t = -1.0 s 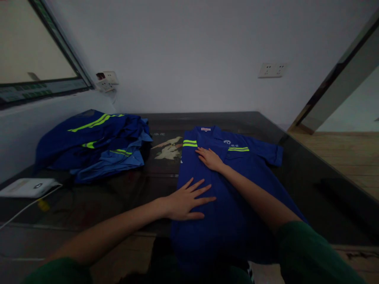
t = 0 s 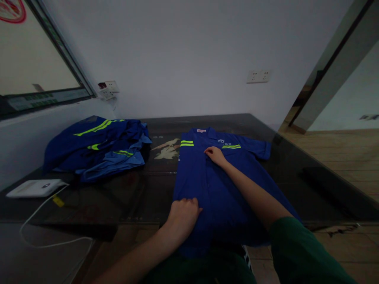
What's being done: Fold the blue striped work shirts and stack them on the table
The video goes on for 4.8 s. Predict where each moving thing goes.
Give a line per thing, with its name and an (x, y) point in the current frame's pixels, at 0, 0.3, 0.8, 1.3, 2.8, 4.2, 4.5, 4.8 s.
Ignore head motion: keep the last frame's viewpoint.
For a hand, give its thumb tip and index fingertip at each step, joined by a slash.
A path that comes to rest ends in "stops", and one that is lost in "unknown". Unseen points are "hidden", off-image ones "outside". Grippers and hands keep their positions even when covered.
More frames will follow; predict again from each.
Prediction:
left hand: (198, 208)/(194, 208) (196, 204)/(195, 209) (204, 217)/(203, 209) (184, 238)/(203, 229) (216, 237)/(229, 220) (197, 148)/(196, 142) (190, 145)/(187, 140) (183, 141)/(182, 137)
right hand: (208, 152)/(204, 153) (208, 152)/(204, 153) (202, 153)/(204, 154) (203, 155)/(204, 153) (200, 154)/(201, 148) (197, 194)/(195, 177) unknown

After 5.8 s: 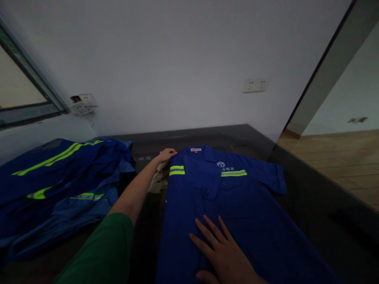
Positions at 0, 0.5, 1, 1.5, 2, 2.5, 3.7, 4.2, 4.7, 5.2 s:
blue work shirt with yellow stripes: (222, 221) (215, 219) (215, 229) (220, 251) (224, 256) (227, 265) (205, 271) (200, 267) (198, 253) (199, 274)
left hand: (177, 153)/(176, 156) (171, 154)/(170, 155) (187, 178)/(189, 171) (192, 184)/(190, 171) (193, 182)/(191, 172) (222, 183)/(224, 176) (187, 163)/(187, 158) (183, 185)/(184, 170) (174, 188)/(176, 176) (192, 252)/(213, 247)
right hand: (196, 283)/(187, 236) (186, 268)/(180, 229) (185, 265)/(180, 229) (188, 274)/(183, 234) outside outside outside outside outside outside

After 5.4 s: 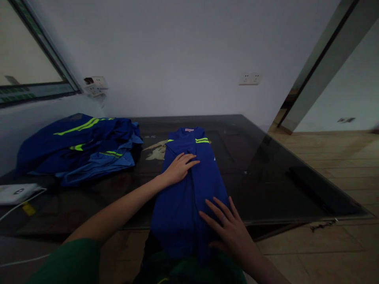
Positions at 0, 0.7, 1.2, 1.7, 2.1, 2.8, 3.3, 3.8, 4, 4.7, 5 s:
blue work shirt with yellow stripes: (190, 188) (190, 174) (190, 168) (191, 169) (190, 171) (190, 176) (189, 179) (189, 179) (190, 176) (192, 171) (192, 173)
left hand: (185, 169)/(199, 163) (185, 157)/(191, 150) (188, 156)/(195, 148) (183, 159)/(194, 147) (184, 158)/(195, 149) (186, 157)/(195, 149) (188, 157)/(194, 151) (190, 156)/(193, 150) (194, 141)/(197, 138) (208, 131)/(207, 134) (206, 132)/(207, 131)
right hand: (210, 236)/(200, 213) (206, 158)/(202, 157) (200, 130)/(200, 131) (200, 127)/(203, 131) (202, 132)/(204, 132) (207, 136)/(209, 135) (207, 144)/(213, 145) (210, 142)/(212, 139) (207, 139)/(211, 138) (209, 138)/(211, 139) (211, 138)/(211, 140)

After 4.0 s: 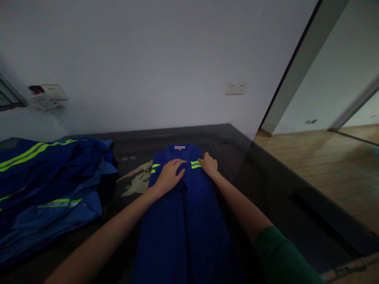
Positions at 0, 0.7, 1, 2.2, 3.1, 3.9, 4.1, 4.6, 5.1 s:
blue work shirt with yellow stripes: (182, 215) (185, 202) (185, 204) (185, 224) (185, 223) (183, 217) (183, 215) (186, 211) (184, 211)
left hand: (185, 168)/(188, 162) (199, 147)/(198, 150) (197, 149)/(198, 147) (177, 190)/(179, 189) (177, 195)/(180, 191) (182, 198)/(187, 187) (182, 198)/(187, 186) unknown
right hand: (200, 159)/(204, 157) (201, 158)/(204, 158) (203, 157)/(203, 158) (189, 181)/(183, 178) (178, 180)/(178, 178) (185, 160)/(187, 153) (190, 151)/(189, 148) (192, 147)/(195, 149) (193, 150)/(195, 149)

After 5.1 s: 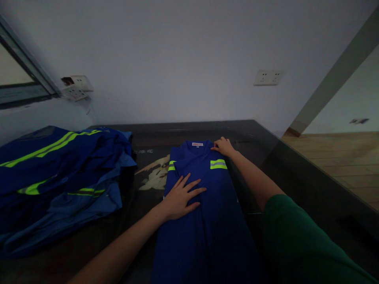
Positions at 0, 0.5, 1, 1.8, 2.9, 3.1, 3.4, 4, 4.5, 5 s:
blue work shirt with yellow stripes: (201, 215) (201, 220) (202, 221) (201, 219) (201, 220) (201, 221) (201, 222) (202, 227) (203, 234) (204, 243)
right hand: (212, 148)/(215, 148) (218, 153)/(223, 153) (221, 152)/(223, 152) (221, 154)/(223, 155) (211, 152)/(214, 147) (208, 153)/(216, 148) (208, 153)/(216, 148) (202, 160)/(204, 154) (199, 175)/(198, 166) (192, 199)/(194, 181)

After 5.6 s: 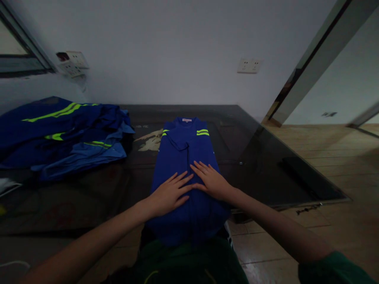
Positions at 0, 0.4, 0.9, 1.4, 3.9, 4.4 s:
left hand: (188, 196)/(197, 184) (183, 219)/(198, 208) (165, 232)/(190, 229) (146, 225)/(161, 214) (162, 139)/(164, 140) (163, 143)/(158, 144)
right hand: (191, 184)/(189, 166) (195, 199)/(189, 181) (209, 225)/(198, 212) (221, 224)/(219, 212) (205, 139)/(202, 132) (204, 142)/(204, 134)

